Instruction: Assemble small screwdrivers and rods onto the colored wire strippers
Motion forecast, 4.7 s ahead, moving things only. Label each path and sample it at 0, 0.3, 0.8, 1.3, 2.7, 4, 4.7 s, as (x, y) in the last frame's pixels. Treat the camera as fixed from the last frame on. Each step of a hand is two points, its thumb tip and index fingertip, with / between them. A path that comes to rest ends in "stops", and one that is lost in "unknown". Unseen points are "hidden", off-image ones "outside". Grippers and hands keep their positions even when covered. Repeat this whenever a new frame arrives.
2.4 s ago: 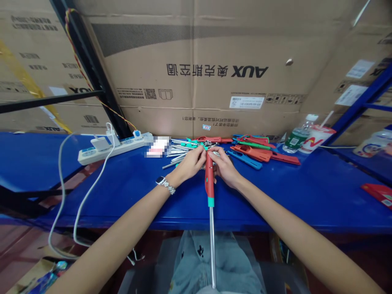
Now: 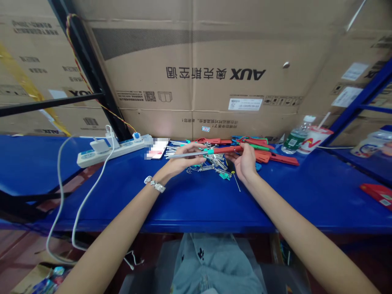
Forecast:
red lighter body shell with trigger guard: (229, 149) (217, 151) (217, 190) (224, 189) (227, 196) (208, 150) (209, 138)
silver metal nozzle tube: (187, 154) (171, 134) (196, 139) (195, 137) (206, 145) (191, 123) (187, 122)
green plastic collar: (210, 152) (195, 142) (204, 157) (204, 154) (176, 123) hidden hidden
left hand: (206, 161)/(207, 150) (187, 132)/(190, 140) (206, 143)/(201, 156) (208, 145)/(206, 157) (178, 119)/(176, 123) (207, 144)/(207, 140) (200, 129)/(202, 129)
right hand: (239, 142)/(243, 144) (224, 148)/(226, 155) (201, 159)/(201, 167) (203, 152)/(203, 162) (212, 154)/(212, 166) (201, 151)/(200, 136) (205, 133)/(205, 137)

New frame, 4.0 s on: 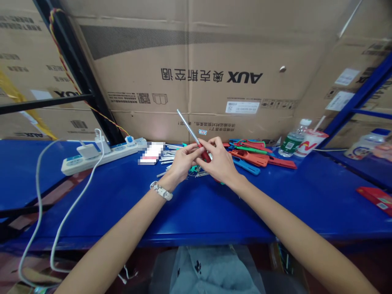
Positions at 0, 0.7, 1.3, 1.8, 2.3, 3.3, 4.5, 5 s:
red lighter body shell with trigger guard: (206, 155) (206, 143) (206, 146) (197, 144) (199, 147) (204, 149) (210, 144) (210, 144)
red lighter cover shell: hidden hidden (201, 131) (197, 134) (198, 135) (202, 131) (245, 133) (241, 136)
left hand: (205, 149)/(205, 145) (197, 132)/(199, 133) (195, 134)/(195, 134) (183, 130)/(184, 132) (185, 130)/(186, 132) (189, 131)/(191, 135) (242, 145)/(240, 141) (241, 161)/(240, 158)
right hand: (198, 156)/(197, 141) (202, 137)/(202, 141) (201, 132)/(202, 137) (200, 134)/(202, 139) (201, 141)/(196, 138) (199, 133)/(200, 138) (253, 138)/(244, 130) (245, 141)/(240, 136)

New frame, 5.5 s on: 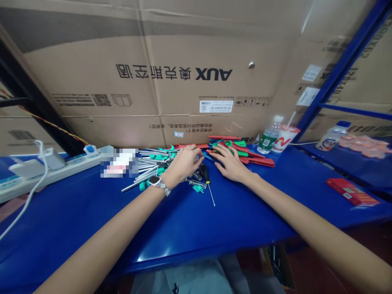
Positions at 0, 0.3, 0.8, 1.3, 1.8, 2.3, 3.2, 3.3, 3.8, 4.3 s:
red lighter body shell with trigger guard: (187, 147) (187, 147) (187, 147) (184, 148) (178, 147) (177, 146) (181, 148) (179, 149) (180, 147) (177, 157)
left hand: (204, 158)/(204, 160) (182, 182)/(183, 183) (181, 181)/(181, 181) (185, 157)/(185, 153) (184, 161)/(183, 154) (184, 164)/(183, 155) (172, 158)/(170, 160) (172, 157)/(170, 160) (170, 157)/(169, 159) (174, 163)/(172, 148)
right hand: (216, 163)/(208, 155) (202, 170)/(202, 166) (201, 174)/(203, 168) (191, 148)/(188, 143) (190, 147)/(186, 146) (189, 144)/(186, 143) (189, 149)/(188, 149) (189, 149)/(187, 150) (192, 143)/(188, 143) (186, 153)/(183, 153)

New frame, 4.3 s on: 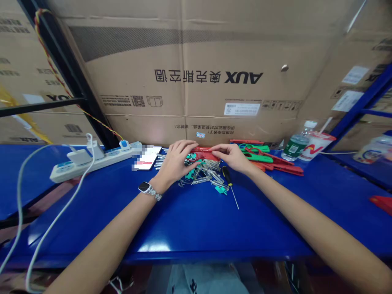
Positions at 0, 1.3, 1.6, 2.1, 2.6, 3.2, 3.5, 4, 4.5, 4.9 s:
red lighter body shell with trigger guard: (205, 155) (197, 200) stops
thin wire with small metal fitting: hidden hidden hidden (199, 157) (197, 158) (195, 162) (194, 165) (195, 167) (195, 166) (194, 164)
left hand: (201, 161)/(200, 147) (182, 164)/(184, 163) (189, 163)/(195, 162) (190, 162)/(205, 155) (189, 162)/(199, 159) (194, 168)/(197, 164) (196, 167)/(195, 166) (195, 169)/(194, 168) (195, 169)/(193, 169) (194, 167)/(193, 165)
right hand: (212, 152)/(209, 151) (200, 178)/(199, 175) (193, 174)/(198, 160) (202, 159)/(199, 155) (200, 161)/(199, 155) (196, 166)/(198, 167) (196, 166)/(194, 166) (200, 169)/(197, 171) (203, 169)/(196, 169) (205, 168)/(194, 165)

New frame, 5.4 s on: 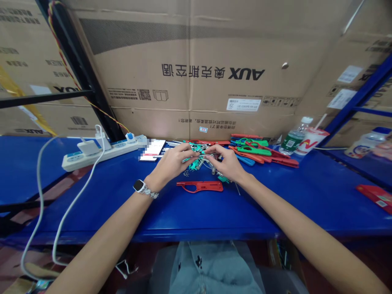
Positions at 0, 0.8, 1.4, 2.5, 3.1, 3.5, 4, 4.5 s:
right hand: (206, 156)/(203, 153) (202, 160)/(201, 161) (200, 160)/(202, 161) (201, 162)/(202, 167) (199, 164)/(200, 165) (198, 161)/(200, 163) (200, 160)/(201, 163) (202, 156)/(204, 162)

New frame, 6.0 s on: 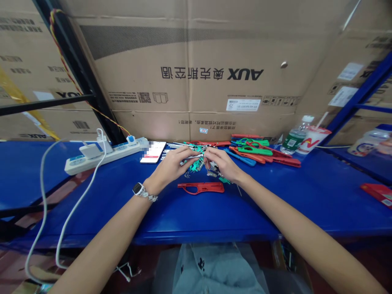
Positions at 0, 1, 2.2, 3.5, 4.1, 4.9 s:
thin wire with small metal fitting: (200, 155) (203, 156) (198, 177) (200, 182) stops
left hand: (198, 160)/(202, 156) (196, 159)/(203, 153) (191, 176)/(191, 180) (197, 182)/(195, 185) (201, 196)/(195, 193) (201, 191)/(197, 191)
right hand: (203, 152)/(207, 163) (205, 157)/(207, 158) (207, 179)/(205, 179) (204, 185)/(204, 187) (204, 190)/(202, 189) (207, 194)/(201, 187)

